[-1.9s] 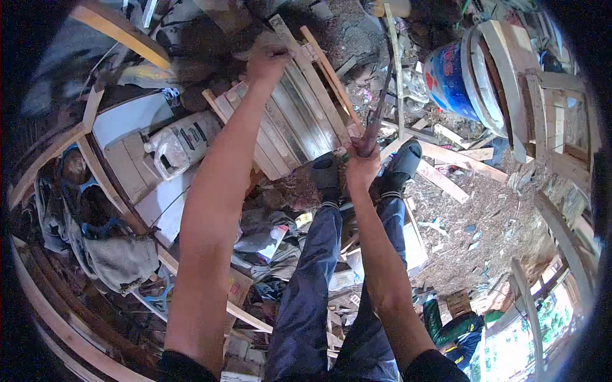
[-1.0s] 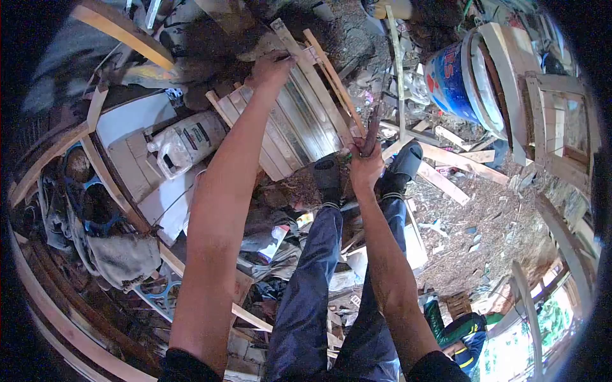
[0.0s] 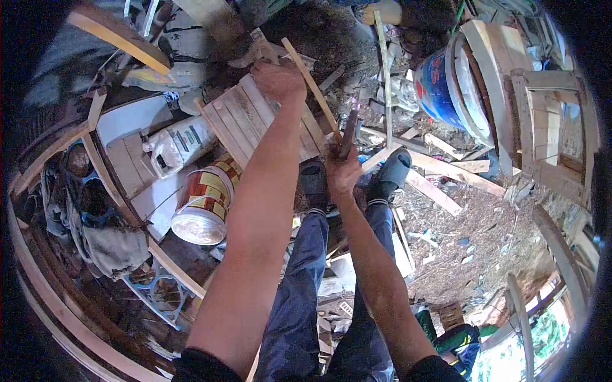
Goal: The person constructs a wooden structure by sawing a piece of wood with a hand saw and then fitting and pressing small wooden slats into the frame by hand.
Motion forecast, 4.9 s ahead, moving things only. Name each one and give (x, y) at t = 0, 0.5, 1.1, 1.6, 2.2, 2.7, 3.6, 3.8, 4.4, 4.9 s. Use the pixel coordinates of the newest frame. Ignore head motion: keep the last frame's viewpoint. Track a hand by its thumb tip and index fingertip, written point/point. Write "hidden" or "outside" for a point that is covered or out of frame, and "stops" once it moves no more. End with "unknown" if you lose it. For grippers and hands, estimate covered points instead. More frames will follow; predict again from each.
hand saw: (353, 117) (381, 107) (392, 110) (378, 111) (372, 89) (352, 79) (342, 80) (340, 76) (348, 93) (332, 67)
pale wooden slat: (290, 91) (308, 82) (304, 95) (316, 103) (310, 81) (308, 71) (307, 72) (309, 71) (306, 73) (301, 75)
left hand: (285, 59)/(263, 60) (306, 52)/(294, 52) (339, 91)/(336, 76) (338, 91)/(333, 82) (331, 82)/(332, 68) (323, 68)/(321, 59) (318, 62)/(279, 40) (318, 60)/(280, 39) (321, 59)/(283, 40) (308, 85)/(307, 65)
right hand: (332, 150)/(342, 146) (370, 151)/(380, 155) (405, 151)/(399, 161) (393, 146)/(390, 149) (394, 128)/(391, 136) (370, 109)/(368, 124) (356, 112)/(359, 119) (353, 116)/(355, 119) (358, 126)/(363, 143) (345, 93)/(348, 109)

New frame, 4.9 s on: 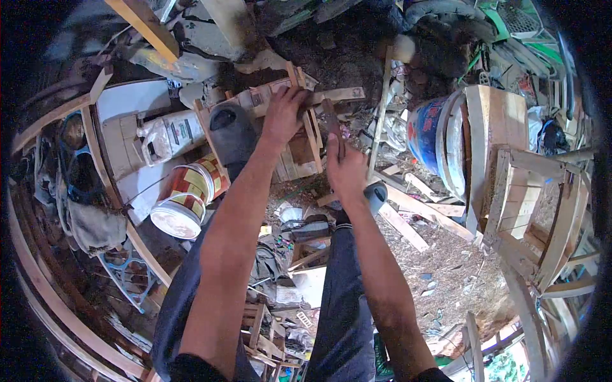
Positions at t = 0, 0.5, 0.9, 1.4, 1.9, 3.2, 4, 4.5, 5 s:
hand saw: (327, 107) (304, 104) (309, 106) (337, 123) (335, 135) (301, 97) (309, 107) (328, 155) (333, 151)
left hand: (303, 114)/(306, 94) (289, 88)/(282, 77) (290, 74)/(286, 74) (282, 75)/(277, 74) (285, 76)/(279, 76) stops
right hand: (332, 136)/(333, 149) (311, 140)/(315, 141) (313, 139)/(316, 146) (364, 164)/(357, 187) (353, 179)/(352, 197) (309, 139)/(314, 151) (302, 159)/(310, 155) (328, 205)/(326, 194) (340, 198)/(347, 208)

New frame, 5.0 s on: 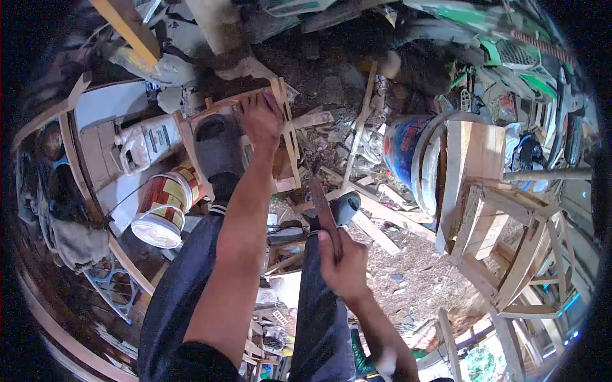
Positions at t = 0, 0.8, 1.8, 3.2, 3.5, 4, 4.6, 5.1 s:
hand saw: (317, 186) (296, 129) (292, 159) (334, 153) (296, 171) (290, 119) (297, 156) (278, 110)
right hand: (322, 233)/(328, 239) (296, 168)/(295, 180) (303, 202)/(312, 239) (385, 188)/(384, 215) (306, 220)/(308, 238) (296, 144)/(302, 164) (309, 183)/(313, 213) (276, 127)/(289, 150)

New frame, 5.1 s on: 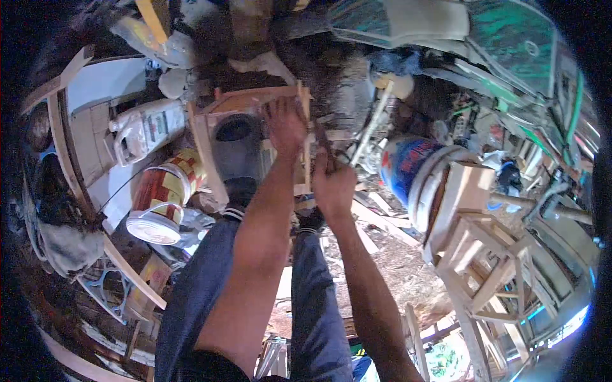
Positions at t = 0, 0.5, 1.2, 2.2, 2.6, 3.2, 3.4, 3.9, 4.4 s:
hand saw: (320, 134) (327, 157) (344, 198) (335, 187) (319, 137) (331, 167) (351, 192) (336, 183) (335, 191)
right hand: (320, 153)/(323, 172) (342, 186)/(332, 201) (355, 240)/(351, 253) (346, 230)/(345, 252) (318, 158)/(326, 170) (332, 200)/(332, 203) (355, 229)/(354, 233) (349, 222)/(341, 233) (346, 225)/(338, 241)

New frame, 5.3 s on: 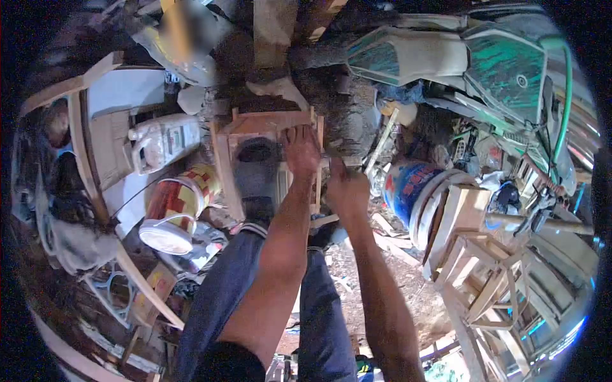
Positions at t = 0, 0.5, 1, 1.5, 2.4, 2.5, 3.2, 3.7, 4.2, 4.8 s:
hand saw: (332, 155) (335, 160) (351, 188) (352, 224) (329, 204) (343, 201) (336, 183) (360, 202) (351, 237) (348, 222)
pale wooden slat: (316, 163) (312, 165) (316, 161) (319, 176) (317, 169) (319, 170) (320, 169) (315, 171) stops
right hand: (335, 170)/(337, 188) (346, 176)/(338, 194) (356, 219)/(349, 228) (360, 256)/(351, 263) (323, 227)/(322, 237) (336, 232)/(330, 237) (335, 208)/(333, 208) (367, 236)/(360, 239) (357, 271)/(351, 276) (358, 260)/(351, 275)

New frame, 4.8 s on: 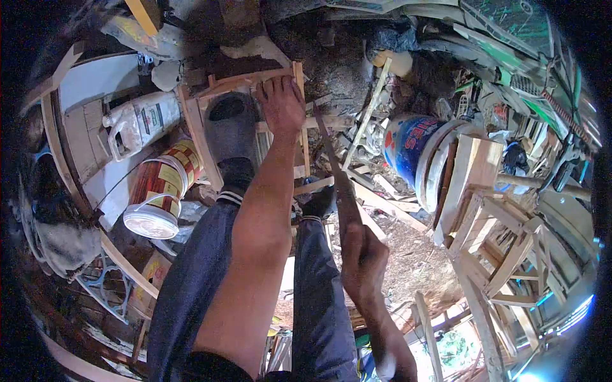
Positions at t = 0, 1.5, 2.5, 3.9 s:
hand saw: (338, 177) (333, 106) (324, 140) (354, 185)
right hand: (355, 224)/(348, 244) (355, 120)/(354, 158) (334, 184)/(329, 177) (365, 228)/(360, 237)

